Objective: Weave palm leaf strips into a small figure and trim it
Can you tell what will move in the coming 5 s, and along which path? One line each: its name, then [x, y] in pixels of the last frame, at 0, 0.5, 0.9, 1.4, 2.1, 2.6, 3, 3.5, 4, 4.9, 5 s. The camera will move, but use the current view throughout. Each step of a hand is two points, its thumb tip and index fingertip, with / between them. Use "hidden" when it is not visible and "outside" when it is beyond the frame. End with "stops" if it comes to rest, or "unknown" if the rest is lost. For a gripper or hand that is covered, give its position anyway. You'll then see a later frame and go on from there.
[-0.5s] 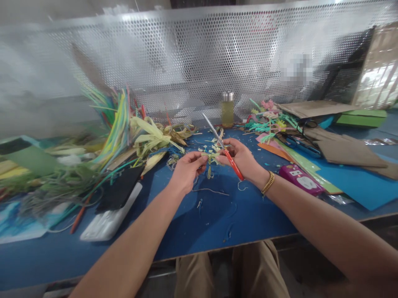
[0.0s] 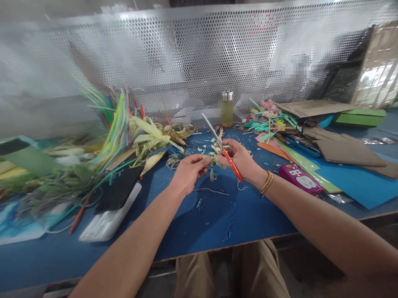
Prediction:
red and yellow handled scissors: [225, 152] [231, 142] [230, 159] [227, 164] [225, 164] [225, 164] [225, 164] [225, 164] [231, 150] [234, 146] [234, 146]
woven palm leaf figure: [213, 161] [209, 157] [196, 151] [196, 152] [198, 152] [198, 152] [198, 152] [198, 152] [209, 153] [214, 162] [214, 161]
left hand: [213, 160]/[211, 160] [207, 155]/[203, 157] [196, 149]/[191, 152] [196, 150]/[192, 152] [197, 151]/[193, 154] [197, 151]/[193, 153] [197, 151]/[194, 153] [198, 150]/[194, 153] [205, 154]/[200, 155] [220, 165]/[214, 168] [217, 163]/[212, 167]
right hand: [214, 161]/[219, 148] [221, 149]/[225, 139] [217, 161]/[225, 165] [212, 168]/[221, 172] [210, 162]/[220, 171] [211, 163]/[220, 170] [211, 163]/[220, 171] [210, 166]/[222, 172] [221, 154]/[225, 147] [223, 155]/[227, 144] [224, 152]/[227, 143]

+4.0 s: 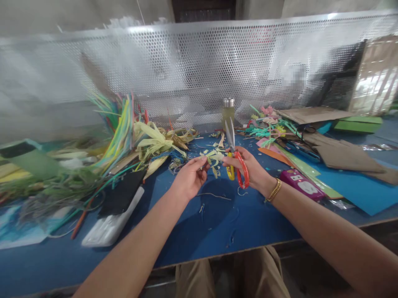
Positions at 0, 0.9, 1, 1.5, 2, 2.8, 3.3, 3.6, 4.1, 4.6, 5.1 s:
red and yellow handled scissors: [234, 155] [237, 152] [237, 151] [235, 155] [230, 167] [227, 172] [227, 172] [227, 172] [227, 172] [227, 173] [230, 168]
woven palm leaf figure: [212, 158] [218, 167] [217, 166] [218, 167] [195, 156] [201, 161] stops
left hand: [209, 159]/[203, 159] [223, 170]/[218, 172] [221, 167]/[216, 171] [223, 169]/[217, 171] [199, 153]/[195, 154] [205, 158]/[202, 160] stops
right hand: [225, 159]/[228, 152] [226, 160]/[230, 150] [227, 158]/[230, 148] [223, 162]/[227, 152] [216, 168]/[225, 175] [212, 177]/[220, 178] [211, 176]/[220, 178] [211, 176]/[221, 178] [212, 175]/[221, 178] [212, 176]/[222, 178] [215, 170]/[223, 172]

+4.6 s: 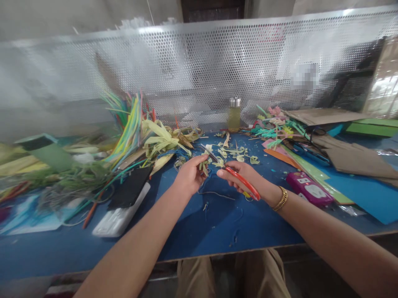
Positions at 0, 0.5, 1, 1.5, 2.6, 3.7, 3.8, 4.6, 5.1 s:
red and yellow handled scissors: [232, 172] [235, 168] [243, 156] [242, 155] [239, 158] [249, 186] [248, 187] [241, 184] [241, 183]
woven palm leaf figure: [205, 161] [204, 162] [220, 158] [219, 156] [224, 166] [212, 165] stops
left hand: [209, 157]/[206, 158] [209, 156]/[205, 157] [222, 163]/[219, 166] [215, 162]/[212, 161] [224, 165]/[221, 170] [211, 158]/[209, 160] [210, 157]/[207, 159] [215, 159]/[211, 162] [215, 158]/[210, 164]
right hand: [216, 175]/[226, 177] [219, 169]/[227, 171] [228, 160]/[235, 152] [229, 160]/[236, 152] [224, 166]/[233, 155] [236, 194]/[248, 201] [234, 193]/[243, 199] [224, 188]/[234, 190] [224, 186]/[235, 190]

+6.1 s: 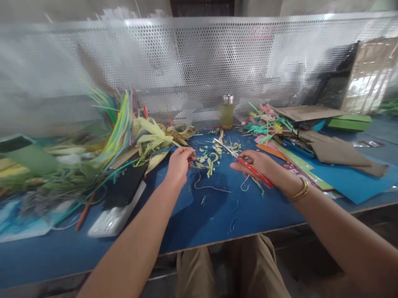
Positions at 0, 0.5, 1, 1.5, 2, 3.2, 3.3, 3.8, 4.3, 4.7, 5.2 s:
red and yellow handled scissors: [244, 163] [245, 161] [236, 150] [238, 145] [240, 152] [232, 147] [235, 147] [238, 158] [238, 165] stops
woven palm leaf figure: [208, 162] [207, 164] [209, 154] [206, 152] [204, 155] [216, 154] [217, 154] [200, 153] stops
left hand: [194, 150]/[192, 153] [207, 168]/[201, 168] [208, 159]/[203, 157] [208, 155]/[205, 154] [207, 155]/[204, 159] [219, 161]/[212, 151] [219, 160]/[212, 156] [205, 150]/[200, 149] [206, 152]/[202, 152] stops
right hand: [232, 167]/[239, 166] [239, 160]/[241, 155] [229, 158]/[232, 146] [235, 155]/[236, 143] [236, 162]/[236, 147] [222, 155]/[226, 146] [222, 153]/[227, 145] [230, 167]/[230, 158] [230, 175]/[229, 171] [230, 175]/[230, 173] [230, 175]/[231, 174]

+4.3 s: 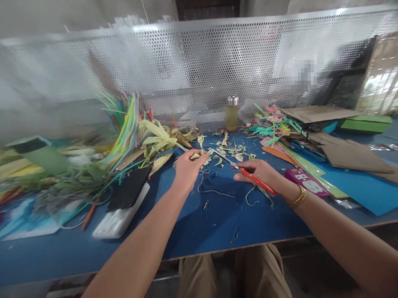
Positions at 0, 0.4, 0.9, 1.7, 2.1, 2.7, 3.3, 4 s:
red and yellow handled scissors: [243, 171] [244, 171] [244, 172] [244, 173] [246, 168] [245, 166] [261, 179] [261, 179]
woven palm leaf figure: [203, 156] [203, 156] [203, 156] [202, 156] [204, 155] [211, 156] [218, 168] [203, 151]
left hand: [210, 155]/[206, 155] [211, 156]/[207, 155] [211, 156]/[207, 156] [210, 156]/[206, 155] [210, 156]/[205, 155] [213, 155]/[212, 155] [224, 174]/[220, 172] [206, 152]/[201, 156]
right hand: [235, 179]/[234, 175] [235, 180]/[235, 177] [235, 180]/[236, 178] [236, 181]/[234, 176] [237, 172]/[240, 164] [244, 169]/[244, 161] [223, 162]/[228, 166] [207, 156]/[208, 158]

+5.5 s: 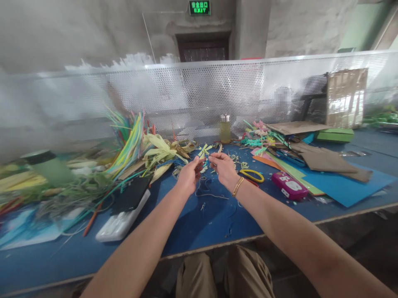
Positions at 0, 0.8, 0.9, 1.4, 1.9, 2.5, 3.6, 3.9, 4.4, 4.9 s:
woven palm leaf figure: [204, 154] [203, 153] [201, 154] [199, 158] [201, 162] [204, 162] [203, 165] [203, 165] stops
left hand: [201, 156]/[204, 160] [204, 158]/[203, 158] [207, 160]/[204, 159] [202, 160]/[200, 161] [201, 161]/[201, 162] [205, 165]/[203, 166] [206, 167]/[203, 170] [206, 168]/[203, 170] [204, 168]/[204, 169] [203, 164]/[204, 167]
right hand: [209, 157]/[213, 156] [207, 158]/[212, 157] [206, 159]/[210, 158] [201, 167]/[203, 168] [205, 162]/[206, 168] [204, 165]/[205, 168] stops

